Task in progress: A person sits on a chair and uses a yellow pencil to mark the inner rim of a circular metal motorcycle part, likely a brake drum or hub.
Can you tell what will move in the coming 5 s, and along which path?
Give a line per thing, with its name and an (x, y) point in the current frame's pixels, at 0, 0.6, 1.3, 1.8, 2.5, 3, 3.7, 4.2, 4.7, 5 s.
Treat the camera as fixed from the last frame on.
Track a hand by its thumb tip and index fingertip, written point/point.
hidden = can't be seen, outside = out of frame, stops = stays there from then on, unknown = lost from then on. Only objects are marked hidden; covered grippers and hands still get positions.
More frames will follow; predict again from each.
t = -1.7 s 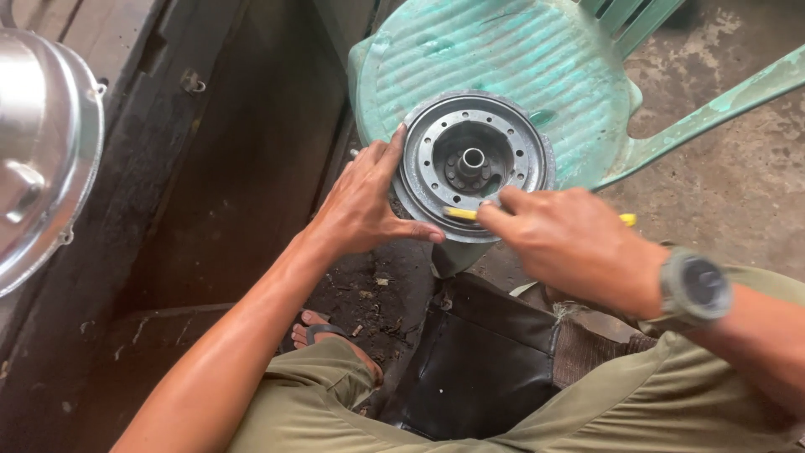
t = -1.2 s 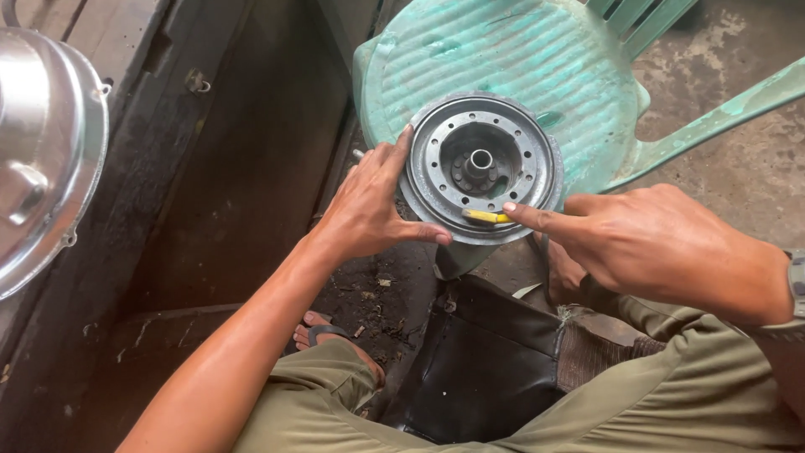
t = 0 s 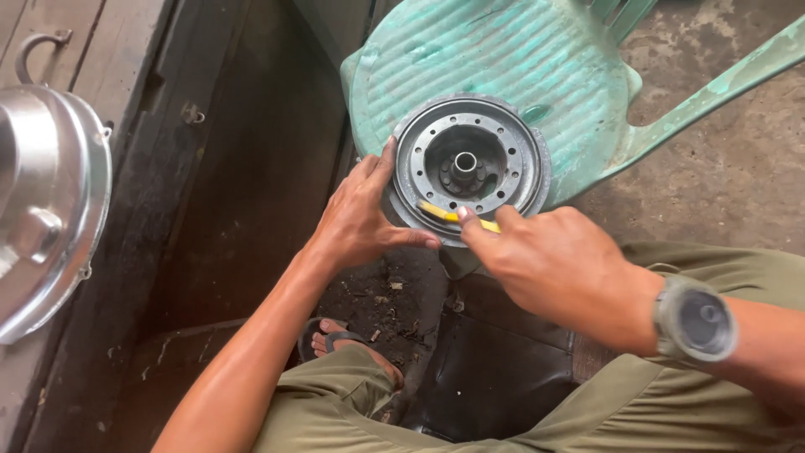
yellow toothbrush: (493, 228) (492, 230) (499, 231) (480, 224) (482, 218) (501, 230) (484, 220) (497, 228) (514, 241) (507, 236)
left hand: (437, 245)/(390, 133) (440, 246)/(391, 135) (440, 244)/(391, 134) (443, 242)/(390, 137) (465, 236)/(386, 154) (469, 240)/(384, 154) (468, 243)/(386, 159) (471, 242)/(384, 154) (443, 241)/(374, 148) (394, 177)/(388, 164)
right hand: (511, 255)/(471, 216) (493, 243)/(492, 233) (486, 238)/(501, 236) (471, 234)/(455, 204) (467, 229)/(477, 216) (519, 238)/(508, 236) (469, 229)/(471, 216) (497, 240)/(495, 236) (528, 277)/(489, 223) (518, 267)/(482, 221)

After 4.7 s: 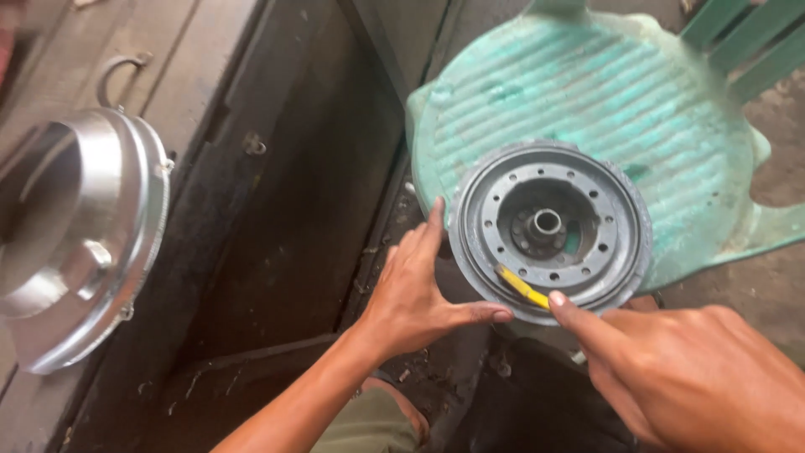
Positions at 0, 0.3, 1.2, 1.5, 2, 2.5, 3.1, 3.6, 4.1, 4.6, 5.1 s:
round gray metal hub: (547, 229) (545, 225) (545, 225) (549, 227) (552, 222) (553, 220) (552, 223) (555, 222) (556, 220) (560, 220) (560, 215)
yellow toothbrush: (586, 322) (580, 319) (571, 307) (567, 308) (586, 313) (585, 322) (556, 282) (567, 287) (578, 310) (569, 290) (551, 273)
left hand: (505, 316)/(434, 197) (456, 236)/(447, 213) (464, 250)/(464, 256) (468, 254)/(466, 258) (484, 274)/(488, 290) (462, 226)/(464, 238) (461, 225)/(465, 241) (479, 253)/(486, 272) (481, 254)/(483, 265) (499, 267)/(501, 278) (515, 275)/(514, 283)
right hand: (600, 369)/(557, 297) (591, 358)/(551, 296) (567, 318)/(561, 304) (564, 319)/(567, 311) (592, 343)/(557, 291) (603, 362)/(560, 301) (547, 294)/(555, 288) (567, 301)/(568, 293) (579, 323)/(572, 311) (572, 288)/(537, 257) (555, 275)/(532, 244)

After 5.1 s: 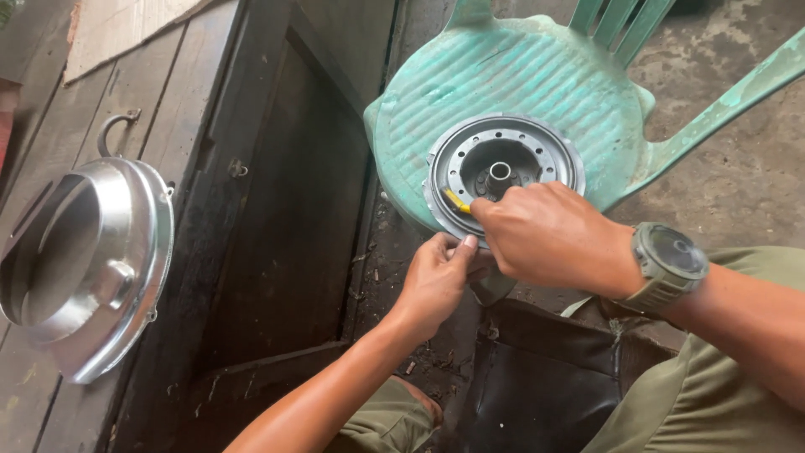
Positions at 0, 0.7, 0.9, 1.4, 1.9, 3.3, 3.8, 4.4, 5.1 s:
yellow toothbrush: (501, 224) (522, 232) (521, 229) (514, 229) (532, 232) (530, 228) (524, 228) (517, 214) (525, 221)
left hand: (476, 235)/(480, 246) (431, 199)/(416, 194) (463, 229)/(427, 177) (477, 244)/(430, 201) (493, 241)/(437, 213) (463, 229)/(420, 152) (469, 238)/(422, 162) (484, 238)/(425, 171) (500, 240)/(429, 189)
right hand: (502, 223)/(483, 205) (518, 233)/(510, 227) (512, 224)/(501, 224) (512, 225)/(509, 229) (525, 232)/(531, 241) (518, 220)/(526, 232) (523, 223)/(527, 233) (509, 209)/(510, 217) (516, 222)/(519, 230)

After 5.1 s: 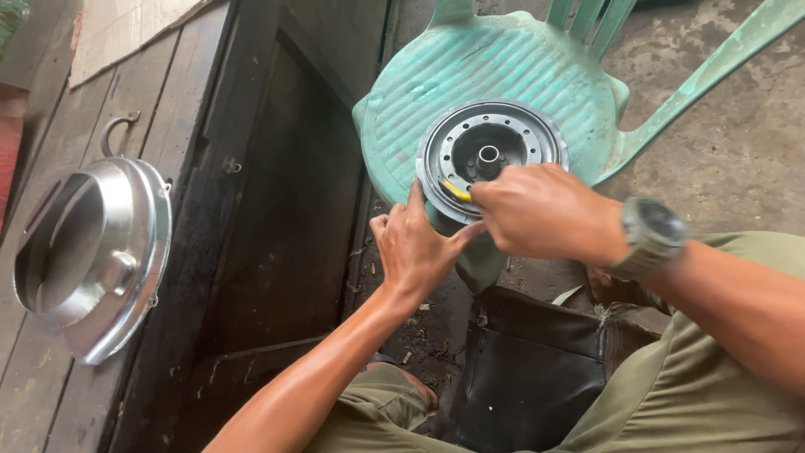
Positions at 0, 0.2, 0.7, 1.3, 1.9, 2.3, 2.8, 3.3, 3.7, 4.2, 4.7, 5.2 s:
yellow toothbrush: (502, 209) (513, 210) (506, 211) (506, 214) (500, 206) (501, 205) (497, 207) (502, 207) (534, 226) (541, 236) (545, 234) (517, 211)
left hand: (483, 229)/(416, 182) (482, 229)/(412, 180) (484, 229)/(415, 182) (481, 233)/(419, 186) (471, 227)/(423, 193) (467, 225)/(424, 195) (471, 228)/(426, 198) (473, 239)/(429, 198) (477, 240)/(432, 194) (422, 191)/(411, 180) (426, 175)/(424, 173) (431, 189)/(428, 192)
right hand: (493, 209)/(497, 217) (499, 206)/(512, 223) (492, 213)/(507, 224) (499, 206)/(506, 224) (489, 202)/(499, 213) (492, 197)/(505, 213) (489, 195)/(503, 215) (515, 208)/(502, 203) (536, 246)/(511, 212) (548, 263)/(517, 220) (557, 262)/(521, 215) (522, 224)/(495, 200)

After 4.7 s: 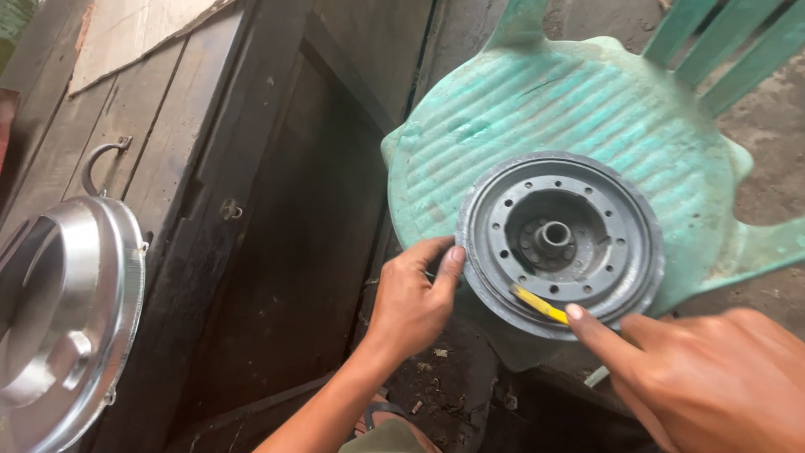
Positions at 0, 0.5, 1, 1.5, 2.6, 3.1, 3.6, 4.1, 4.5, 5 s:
round gray metal hub: (557, 243) (551, 242) (548, 243) (546, 245) (547, 247) (539, 250) stops
yellow toothbrush: (605, 340) (575, 314) (569, 310) (601, 320) (572, 314) (603, 329) (608, 327) (597, 315) (617, 313) (602, 300)
left hand: (461, 252)/(457, 239) (465, 273)/(460, 264) (468, 281)/(465, 279) (475, 285)/(470, 290) (479, 287)/(477, 295) (480, 299)/(474, 312) (449, 257)/(441, 253) (448, 258)/(452, 267) (445, 254)/(451, 267) (446, 252)/(452, 267)
right hand: (619, 380)/(575, 308) (581, 335)/(546, 293) (563, 318)/(557, 307) (582, 331)/(592, 328) (555, 319)/(538, 310) (593, 340)/(579, 330) (599, 330)/(587, 329) (591, 323)/(579, 319) (607, 331)/(593, 309) (594, 318)/(576, 301)

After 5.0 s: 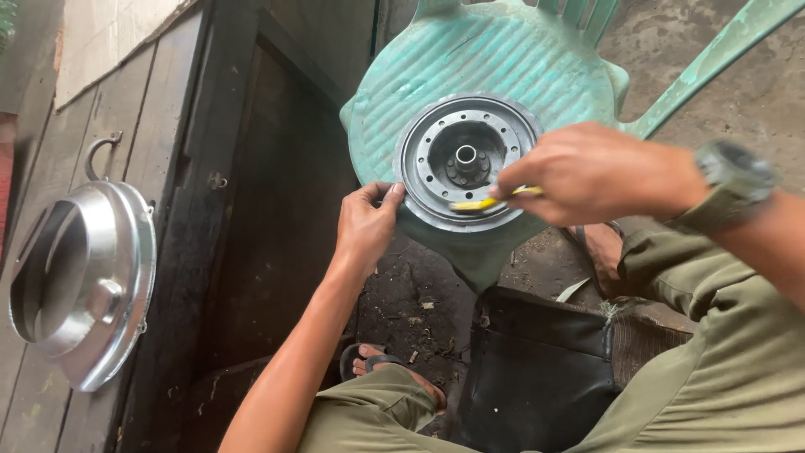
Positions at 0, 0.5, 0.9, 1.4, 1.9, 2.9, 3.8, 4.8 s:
yellow toothbrush: (518, 193) (511, 197) (517, 193) (517, 188) (533, 182) (478, 205) (467, 204) (465, 199)
left hand: (400, 184)/(408, 199) (400, 186)/(408, 200) (401, 185)/(409, 201) (400, 185)/(407, 192) (403, 186)/(408, 193) (433, 220)/(435, 226) (398, 176)/(396, 171) (425, 206)/(421, 204)
right hand: (513, 205)/(502, 200) (499, 211)/(490, 209) (503, 209)/(498, 208) (507, 199)/(500, 210) (524, 189)/(512, 198) (464, 203)/(470, 208) (449, 198)/(460, 201) (447, 201)/(455, 199)

